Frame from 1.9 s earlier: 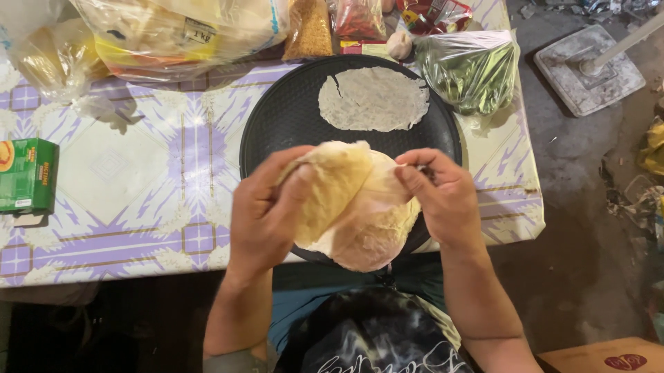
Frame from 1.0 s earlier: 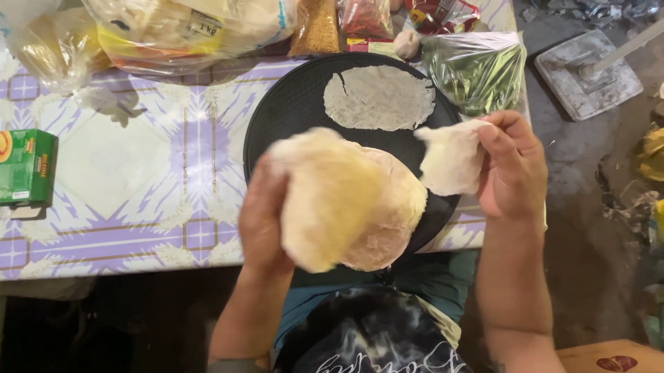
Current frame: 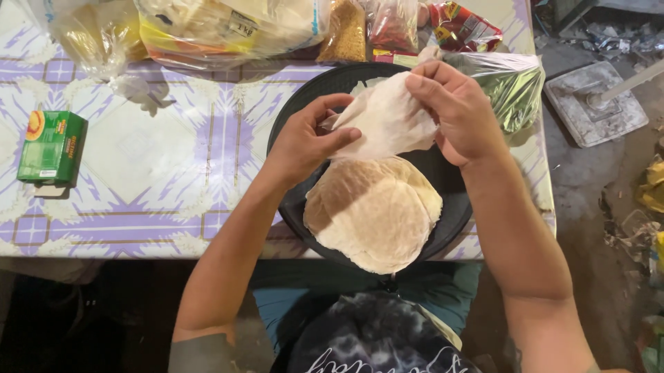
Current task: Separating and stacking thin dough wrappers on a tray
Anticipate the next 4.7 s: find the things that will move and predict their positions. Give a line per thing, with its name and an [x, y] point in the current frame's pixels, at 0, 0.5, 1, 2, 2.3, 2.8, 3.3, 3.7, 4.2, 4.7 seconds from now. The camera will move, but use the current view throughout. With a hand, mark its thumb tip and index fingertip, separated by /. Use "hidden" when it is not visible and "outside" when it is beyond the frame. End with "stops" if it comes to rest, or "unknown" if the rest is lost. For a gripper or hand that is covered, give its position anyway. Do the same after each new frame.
thin translucent dough wrapper: [386, 118] [376, 117] [343, 92] [344, 104] stops
small stack of dough wrappers: [365, 207] [365, 207] [365, 207] [365, 207] [365, 207] [365, 207] [376, 208] [376, 203] [393, 162] [375, 166]
left hand: [359, 133]/[355, 103] [326, 107]/[323, 110] [318, 123]/[315, 126] [331, 145]/[328, 135] [332, 148]/[329, 137] [329, 144]/[319, 140] [353, 246]/[361, 224] [361, 224]/[369, 220] [379, 198]/[377, 142] [358, 202]/[359, 166]
right hand: [411, 79]/[412, 86] [405, 84]/[411, 88] [386, 103]/[386, 100] [391, 104]/[392, 101] [411, 112]/[417, 108] [408, 154]/[407, 147] [390, 260]/[393, 248] [390, 266]/[386, 221] [407, 187]/[410, 176] [376, 187]/[377, 181]

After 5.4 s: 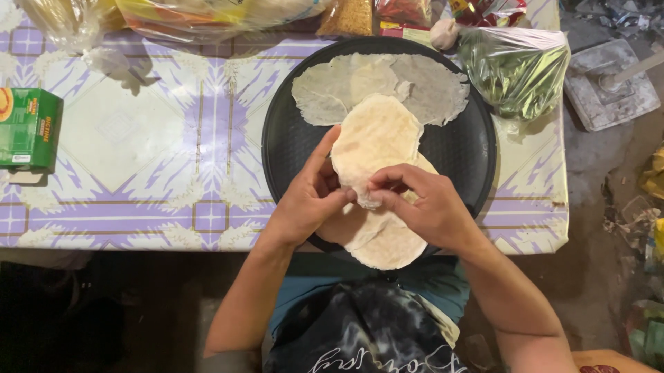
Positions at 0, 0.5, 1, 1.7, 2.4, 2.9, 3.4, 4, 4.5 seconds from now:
left hand: [353, 193]/[335, 128] [351, 199]/[334, 138] [357, 198]/[342, 136] [351, 197]/[338, 140] [352, 196]/[337, 141] [354, 202]/[343, 145] [350, 182]/[322, 130] [360, 185]/[357, 154] [357, 181]/[346, 139]
right hand: [373, 194]/[374, 178] [366, 200]/[371, 178] [374, 185]/[375, 171] [369, 199]/[374, 172] [364, 205]/[366, 184] [373, 177]/[370, 172] [383, 163]/[381, 155] [361, 193]/[370, 160] [380, 158]/[379, 152]

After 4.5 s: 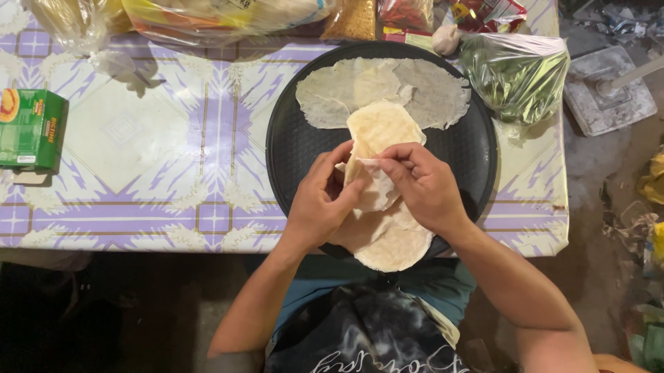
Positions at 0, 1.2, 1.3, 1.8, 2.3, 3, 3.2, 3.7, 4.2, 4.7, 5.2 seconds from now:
thin translucent dough wrapper: [375, 183] [378, 186] [382, 184] [378, 184] [374, 197] [378, 201] [380, 200] [380, 200] [386, 198] [382, 200] [387, 189]
left hand: [360, 184]/[349, 142] [359, 177]/[365, 141] [357, 175]/[360, 139] [353, 164]/[350, 139] [366, 179]/[372, 152] [368, 184]/[375, 152] [368, 185]/[377, 153] [368, 187]/[378, 155] [376, 187]/[373, 154] [374, 189]/[376, 156] [370, 187]/[375, 158]
right hand: [382, 161]/[381, 155] [384, 162]/[385, 151] [397, 154]/[397, 145] [403, 150]/[399, 147] [372, 177]/[386, 144] [376, 169]/[381, 161] [380, 167]/[383, 165] [386, 160]/[391, 161] [397, 157]/[395, 157] [381, 165]/[378, 167] [416, 141]/[418, 139]

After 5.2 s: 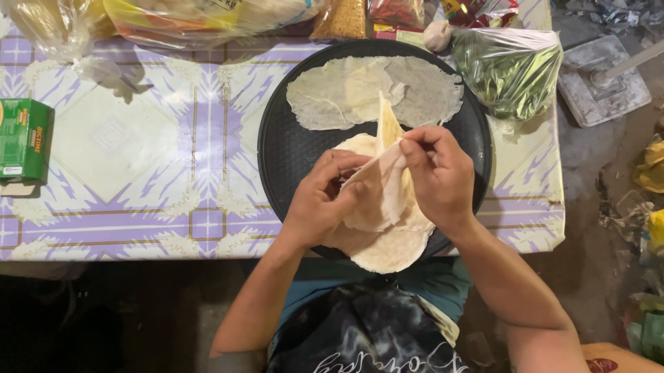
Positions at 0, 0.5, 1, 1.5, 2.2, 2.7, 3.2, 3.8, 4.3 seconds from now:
small stack of dough wrappers: [383, 143] [380, 148] [382, 152] [379, 171] [374, 186] [385, 179] [372, 180] [379, 175] [375, 179]
thin translucent dough wrapper: [380, 189] [373, 199] [381, 203] [395, 197] [411, 176] [416, 174] [405, 174] [405, 189] [412, 188]
left hand: [362, 188]/[367, 158] [358, 190]/[371, 153] [384, 189]/[372, 141] [379, 175]/[378, 155] [369, 170]/[374, 156] [394, 192]/[401, 179] [385, 187]/[375, 152] [371, 183]/[379, 164] [385, 190]/[383, 167]
right hand: [408, 139]/[410, 137] [372, 167]/[388, 134] [385, 166]/[392, 159] [397, 190]/[404, 140] [437, 156]/[439, 156] [401, 181]/[421, 154] [420, 155]/[426, 154] [415, 167]/[425, 157] [429, 164]/[440, 161]

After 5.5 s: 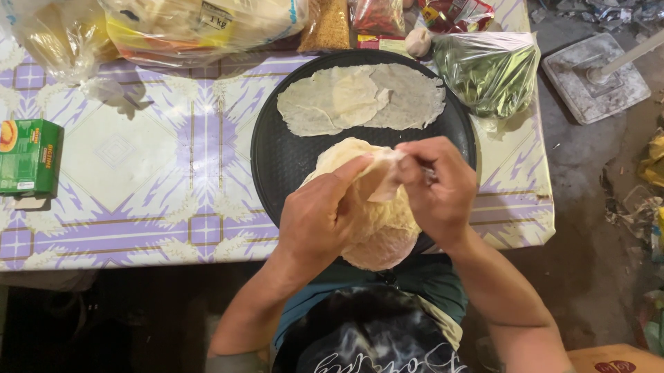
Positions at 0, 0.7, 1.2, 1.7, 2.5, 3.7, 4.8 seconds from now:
small stack of dough wrappers: [361, 181] [335, 185] [337, 198] [343, 196] [343, 196] [343, 196] [334, 195]
thin translucent dough wrapper: [387, 178] [446, 161] [490, 160] [395, 129] [385, 74] [382, 95] [382, 95]
left hand: [348, 187]/[367, 158] [304, 179]/[294, 154] [314, 172]/[296, 140] [359, 131]/[357, 126] [362, 97]/[367, 91] [336, 116]/[338, 105] [334, 216]/[335, 213]
right hand: [402, 154]/[401, 151] [498, 129]/[495, 124] [530, 104]/[532, 101] [440, 81]/[428, 79] [432, 94]/[423, 85] [393, 178]/[383, 174] [361, 179]/[365, 144]

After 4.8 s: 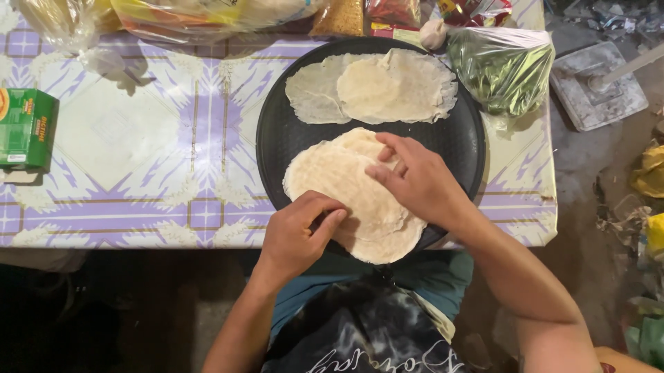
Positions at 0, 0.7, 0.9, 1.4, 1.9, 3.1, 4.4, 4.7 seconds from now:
small stack of dough wrappers: [344, 189] [380, 179] [382, 186] [382, 180] [382, 177] [380, 176] [383, 177] [368, 177]
left hand: [344, 210]/[344, 207] [352, 202]/[351, 169] [357, 216]/[351, 175] [349, 209]/[349, 206] [349, 208]/[347, 202] [355, 215]/[343, 209] [357, 204]/[341, 181] [350, 205]/[349, 182]
right hand: [371, 173]/[377, 137] [404, 183]/[405, 177] [403, 219]/[399, 204] [368, 213]/[372, 212] [363, 220]/[369, 217] [373, 214]/[375, 216] [372, 203]/[372, 196] [360, 205]/[364, 200]

